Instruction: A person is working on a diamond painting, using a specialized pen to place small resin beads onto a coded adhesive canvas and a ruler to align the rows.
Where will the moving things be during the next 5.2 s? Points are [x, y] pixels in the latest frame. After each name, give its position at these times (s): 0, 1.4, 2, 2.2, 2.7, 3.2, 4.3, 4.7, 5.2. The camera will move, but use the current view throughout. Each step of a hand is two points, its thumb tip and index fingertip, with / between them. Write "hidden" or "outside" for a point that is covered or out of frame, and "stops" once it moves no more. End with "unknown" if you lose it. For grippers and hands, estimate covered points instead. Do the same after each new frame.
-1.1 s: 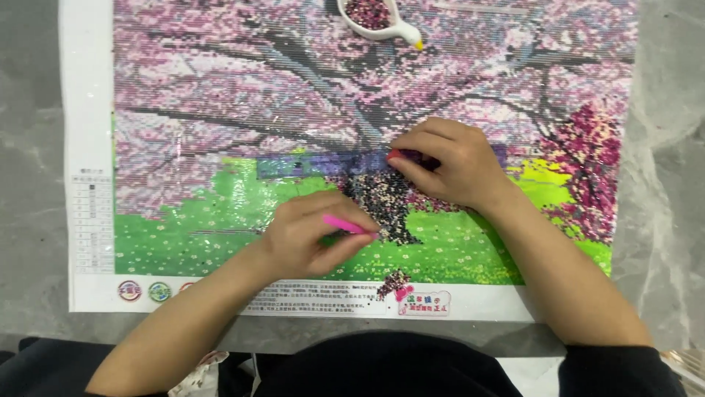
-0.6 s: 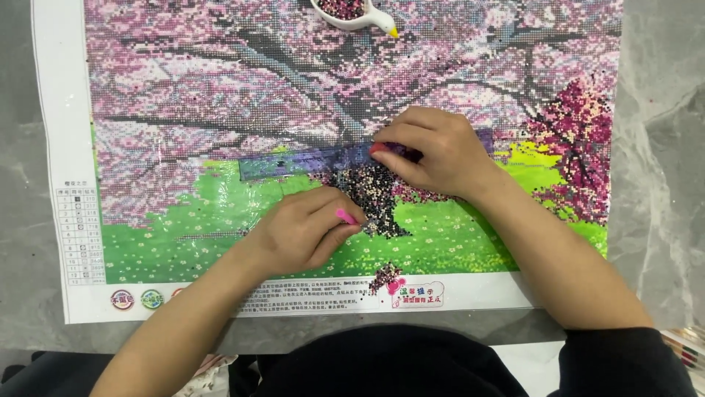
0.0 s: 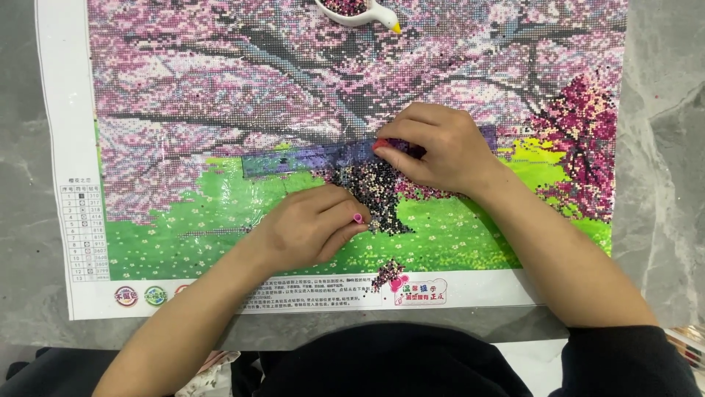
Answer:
pink diamond painting pen: [360, 219] [330, 213] [323, 226] [336, 217] [317, 258] [306, 262] [307, 252] [303, 254] [300, 252]
left hand: [367, 225]/[360, 224] [346, 228]/[363, 231] [338, 242]/[352, 240] [352, 233]/[360, 226] [334, 280]/[335, 265] [333, 281]/[322, 274] [339, 256]/[331, 263] [337, 259]/[328, 266] [330, 270]/[321, 263]
right hand: [376, 147]/[377, 139] [378, 148]/[378, 141] [376, 145]/[376, 140] [375, 146]/[377, 139] [375, 146]/[377, 139] [398, 161]/[395, 153] [372, 250]/[372, 245] [367, 257]/[370, 250] [364, 282]/[372, 253]

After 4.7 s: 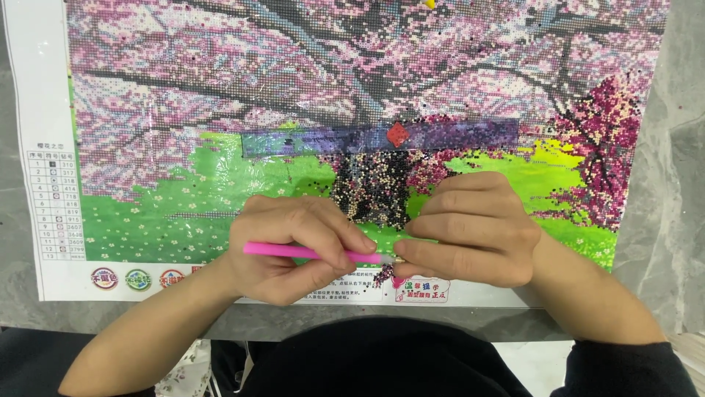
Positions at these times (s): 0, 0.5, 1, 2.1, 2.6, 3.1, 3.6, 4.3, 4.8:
pink diamond painting pen: [319, 255] [315, 253] [320, 251] [305, 176] [331, 177] [339, 177] [339, 174] [329, 156] [331, 170]
left hand: [356, 263]/[347, 270] [348, 274]/[339, 266] [349, 270]/[347, 264] [334, 191]/[333, 170] [346, 186]/[348, 174] [348, 185]/[352, 175] [352, 183]/[351, 175] [346, 179]/[342, 154] [350, 180]/[345, 171]
right hand: [390, 262]/[392, 255] [385, 290]/[396, 259] [388, 288]/[393, 256] [392, 174]/[398, 163] [389, 169]/[397, 164] stops

